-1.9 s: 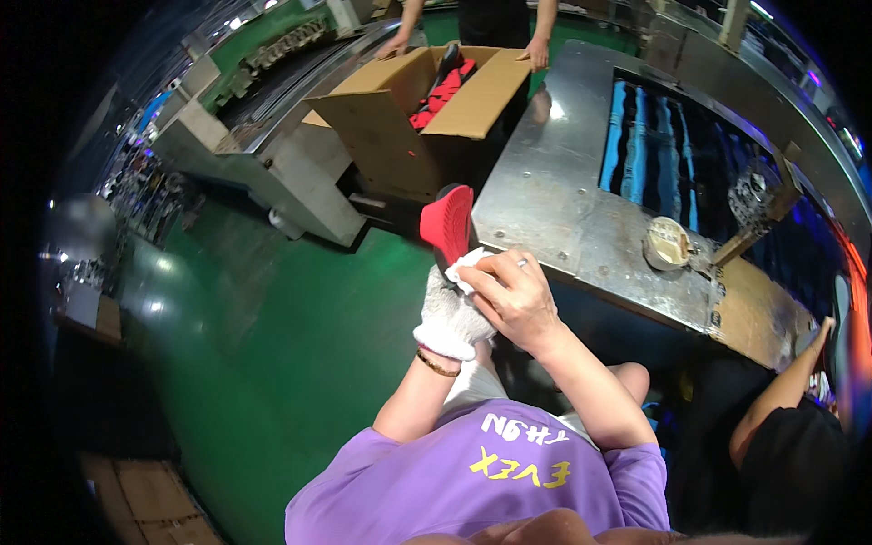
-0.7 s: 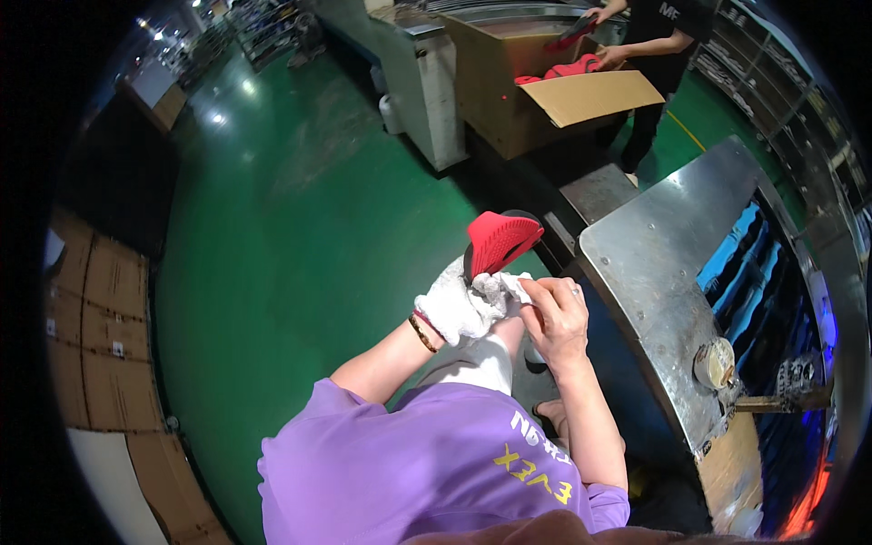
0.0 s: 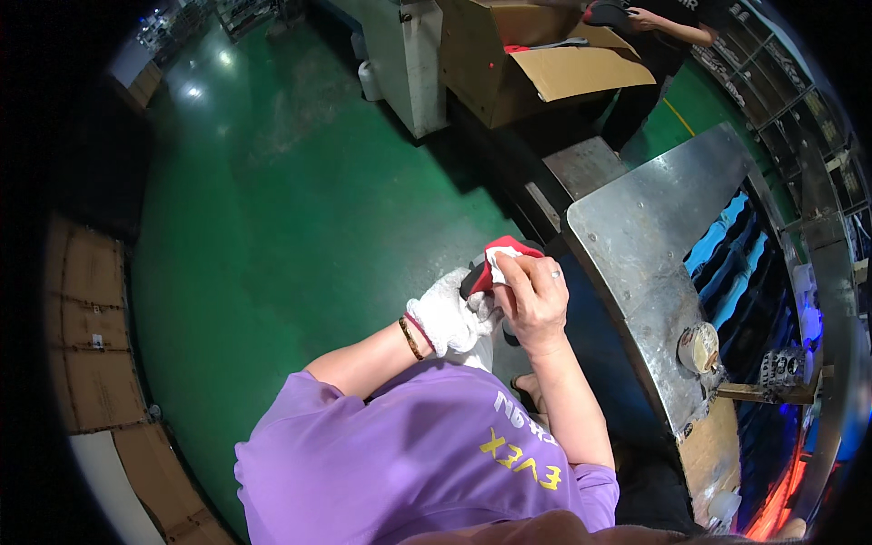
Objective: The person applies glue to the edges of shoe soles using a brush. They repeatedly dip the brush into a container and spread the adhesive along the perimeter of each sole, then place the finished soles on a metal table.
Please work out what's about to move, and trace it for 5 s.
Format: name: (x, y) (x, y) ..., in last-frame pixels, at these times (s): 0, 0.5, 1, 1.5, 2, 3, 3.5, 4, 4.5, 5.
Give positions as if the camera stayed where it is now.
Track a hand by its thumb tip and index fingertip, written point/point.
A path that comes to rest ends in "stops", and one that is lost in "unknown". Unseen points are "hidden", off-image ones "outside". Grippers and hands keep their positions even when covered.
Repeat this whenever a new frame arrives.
red, black and grey shoe sole: (490, 262) (501, 270) (498, 273) (500, 269) (502, 257) (517, 249) (526, 252) (592, 326) (603, 355) (602, 354)
white cloth: (499, 262) (512, 299) (504, 282) (521, 295) (499, 301) (534, 305) (527, 311) (544, 379) (548, 398) (547, 399)
left hand: (480, 277)/(496, 271) (490, 306)/(503, 291) (485, 289)/(500, 282) (485, 279)/(507, 276) (488, 274)/(508, 276) (503, 277)/(516, 278) (510, 275)/(525, 279) (560, 339)/(585, 346) (570, 356)/(585, 372) (571, 351)/(578, 372)
right hand: (500, 282)/(499, 256) (512, 308)/(516, 292) (500, 301)/(505, 274) (520, 301)/(523, 285) (503, 315)/(507, 298) (519, 319)/(530, 311) (511, 331)/(524, 317) (594, 366)/(610, 345) (605, 394)/(627, 377) (604, 395)/(613, 386)

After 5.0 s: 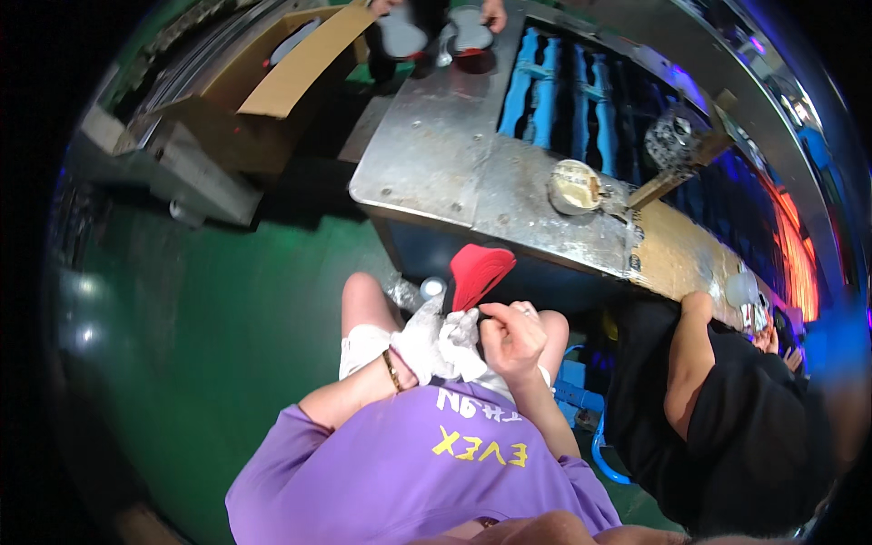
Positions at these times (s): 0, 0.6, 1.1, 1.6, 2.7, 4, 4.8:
red, black and grey shoe sole: (476, 275) (458, 276) (454, 272) (455, 277) (448, 281) (443, 274) (465, 275)
white cloth: (463, 352) (453, 353) (452, 346) (456, 351) (453, 355) (442, 346) (463, 326)
small glue brush: (605, 193) (605, 193) (607, 191) (494, 268) (471, 273) (602, 194) (599, 191)
left hand: (448, 296)/(466, 308) (435, 292)/(451, 312) (434, 285)/(442, 305) (441, 292)/(451, 308) (433, 297)/(450, 312) (429, 291)/(433, 305) (444, 287)/(461, 300)
right hand: (490, 314)/(485, 302) (611, 209)/(617, 208) (614, 186)/(618, 194) (499, 281)/(509, 276) (479, 296)/(487, 292) (608, 184)/(613, 194) (463, 346)/(466, 330)

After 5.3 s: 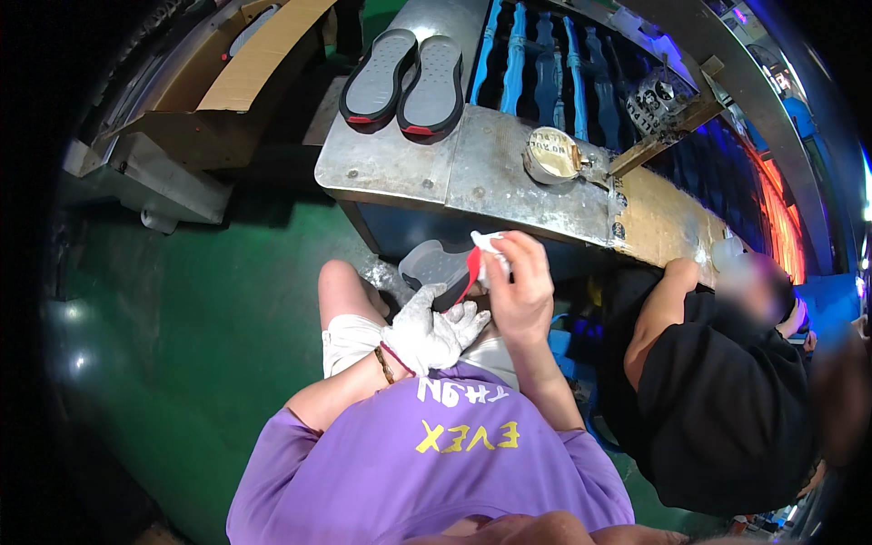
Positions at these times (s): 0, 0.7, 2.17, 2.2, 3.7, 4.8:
red, black and grey shoe sole: (446, 271) (427, 265) (432, 283) (432, 281) (411, 268) (402, 274)
white cloth: (488, 251) (456, 294) (443, 299) (442, 301) (494, 285) (416, 305)
left hand: (438, 286)/(465, 292) (423, 285)/(447, 285) (409, 304)/(434, 304) (409, 304)/(433, 304) (395, 298)/(411, 311) (393, 288)/(416, 295)
right hand: (493, 256)/(502, 245) (455, 300)/(458, 289) (438, 310)/(437, 297) (438, 312)/(437, 299) (500, 284)/(505, 279) (418, 313)/(419, 298)

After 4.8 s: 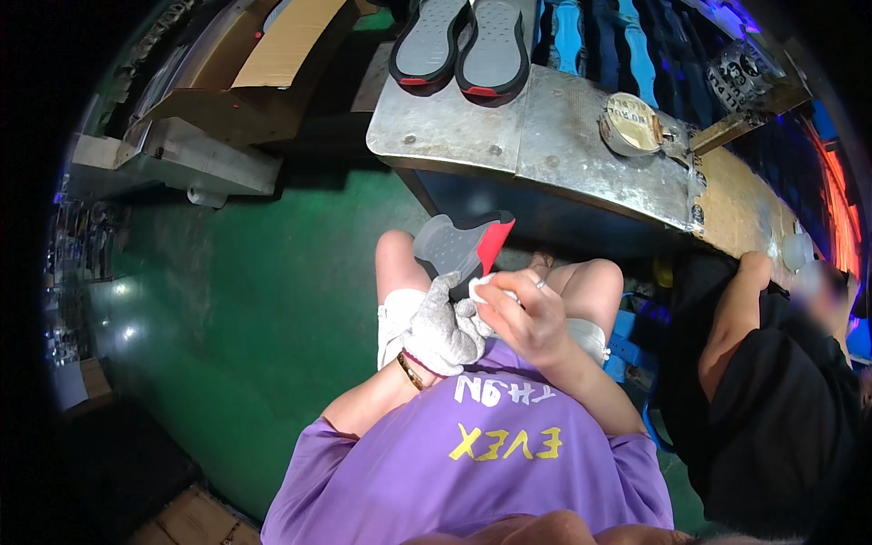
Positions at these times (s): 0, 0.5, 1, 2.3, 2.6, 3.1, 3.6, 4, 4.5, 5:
red, black and grey shoe sole: (466, 249) (464, 245) (470, 242) (450, 253) (450, 251) (452, 255) (462, 227) (528, 236) (637, 257) (621, 267)
white cloth: (482, 289) (489, 257) (481, 292) (490, 240) (476, 287) (472, 265) (506, 285) (574, 256) (642, 292) (677, 282)
left hand: (455, 265)/(481, 274) (476, 267)/(471, 259) (460, 264)/(481, 270) (448, 266)/(471, 281) (439, 265)/(454, 275) (448, 266)/(461, 272) (456, 249)/(473, 255) (515, 248)/(536, 255) (621, 270)/(634, 278) (608, 274)/(618, 294)
right hand: (484, 296)/(486, 282) (486, 273)/(491, 261) (485, 299)/(492, 289) (489, 253)/(492, 241) (476, 288)/(476, 276) (470, 285)/(466, 267) (505, 288)/(508, 278) (567, 261)/(576, 254) (632, 295)/(644, 290) (669, 283)/(681, 276)

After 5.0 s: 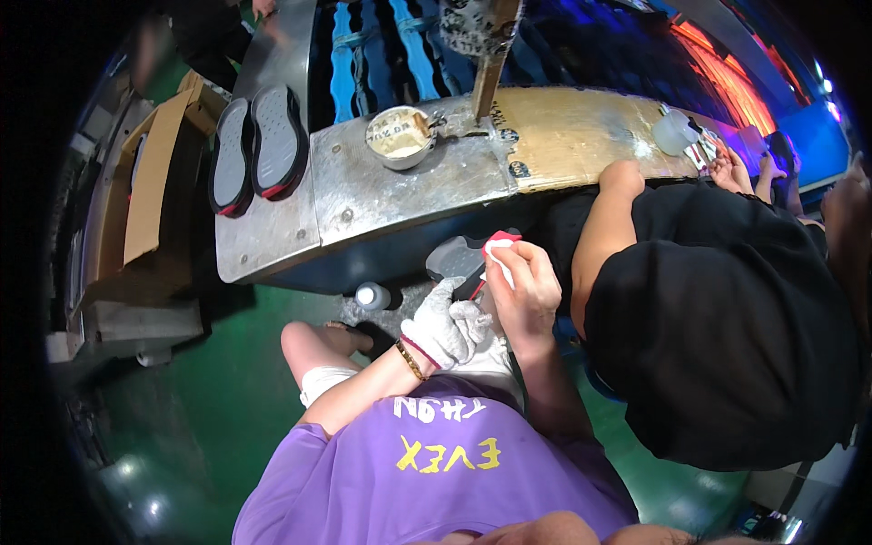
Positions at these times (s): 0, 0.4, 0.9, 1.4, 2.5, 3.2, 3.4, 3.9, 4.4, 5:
red, black and grey shoe sole: (470, 262) (460, 265) (448, 272) (447, 306) (578, 132) (635, 114) stops
white cloth: (499, 255) (503, 305) (495, 307) (504, 342) hidden (431, 307) (392, 312) (401, 318) (407, 305) (416, 304)
left hand: (456, 277)/(471, 291) (443, 283)/(444, 304) (440, 293)/(451, 303) (433, 322)/(448, 337) (558, 148)/(552, 171) (332, 344)/(343, 333) (342, 343)/(350, 328) (364, 311)/(369, 304) (379, 317)/(374, 312) (367, 317)/(372, 320)
right hand: (494, 259)/(496, 248) (504, 295)/(510, 288) (482, 319)/(482, 310) (496, 346)/(500, 339) (506, 344)/(507, 343) (449, 294)/(436, 287) (408, 299)/(397, 292) (410, 312)/(409, 308) (437, 290)/(440, 291) (459, 281)/(463, 284)

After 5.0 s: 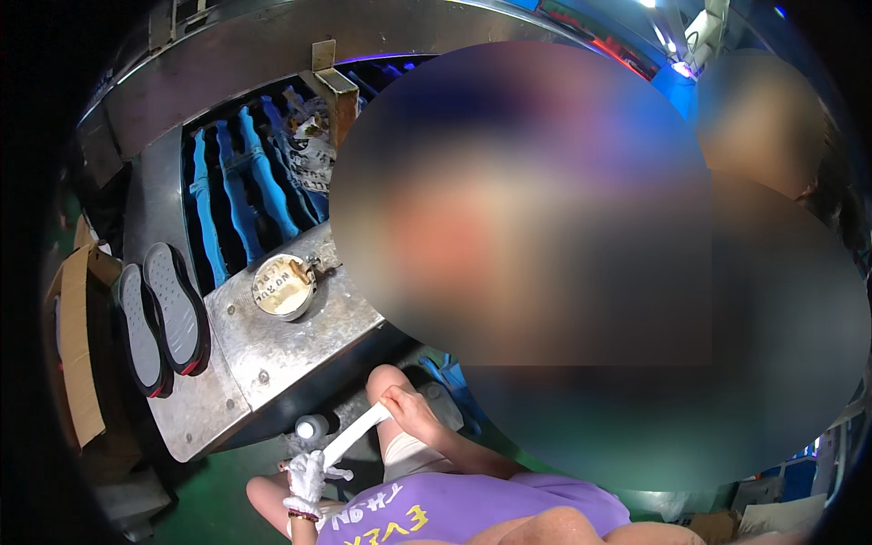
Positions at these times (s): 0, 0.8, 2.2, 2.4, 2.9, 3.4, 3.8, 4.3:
white cloth: (354, 432) (344, 434) (353, 495) hidden hidden hidden hidden hidden
red, black and grey shoe sole: (177, 308) (177, 308) (177, 308) (177, 308) (177, 308) (173, 311) (242, 399) (271, 442)
left hand: (317, 458)/(322, 458) (321, 472)/(321, 475) (331, 471)/(341, 476) (333, 463)/(347, 468) (315, 464)/(340, 469) (308, 468)/(323, 470) (270, 463)/(279, 453) (279, 460)/(274, 453)
right hand: (383, 399)/(387, 399) (391, 380)/(388, 387) (367, 428)/(370, 406) (368, 422)/(370, 403) (252, 389)/(251, 378) (208, 330)/(214, 337) (318, 411)/(320, 411) (360, 429)/(353, 432)

